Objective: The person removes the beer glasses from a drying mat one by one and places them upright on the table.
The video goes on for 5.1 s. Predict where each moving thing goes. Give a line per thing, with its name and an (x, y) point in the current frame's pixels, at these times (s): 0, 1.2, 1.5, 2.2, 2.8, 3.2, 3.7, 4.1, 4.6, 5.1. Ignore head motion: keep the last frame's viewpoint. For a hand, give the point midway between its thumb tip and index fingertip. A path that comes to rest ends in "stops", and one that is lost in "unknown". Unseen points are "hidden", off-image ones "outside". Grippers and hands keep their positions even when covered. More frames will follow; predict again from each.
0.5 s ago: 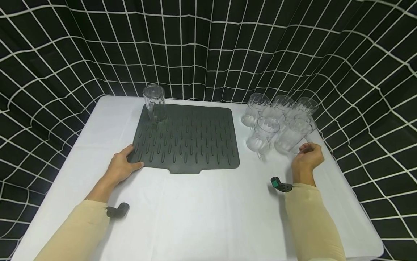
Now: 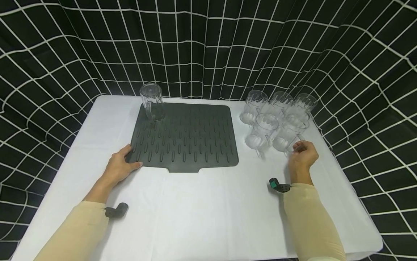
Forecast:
clear beer glass with handle: (153, 102) (153, 102) (153, 102) (153, 102) (153, 102) (153, 102) (151, 101) (148, 106) (168, 104) (186, 105)
right hand: (307, 143) (313, 142) (330, 134) (243, 102) (185, 99) (166, 104) (151, 107) (157, 112) (174, 113) (195, 119)

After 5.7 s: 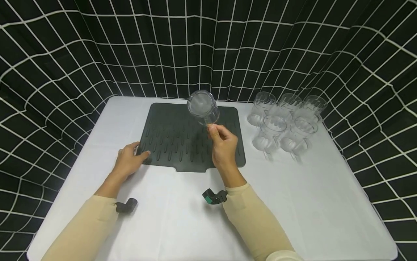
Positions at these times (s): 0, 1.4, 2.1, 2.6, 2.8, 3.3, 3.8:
clear beer glass with handle: (204, 108) (196, 115) (201, 111) (208, 112) (218, 112) (243, 112) (296, 108)
left hand: (147, 146) (184, 112) (187, 116) (182, 123) (171, 126) (149, 138) (146, 148)
right hand: (213, 126) (219, 127) (226, 124) (228, 128) (235, 131) (259, 135) (313, 133)

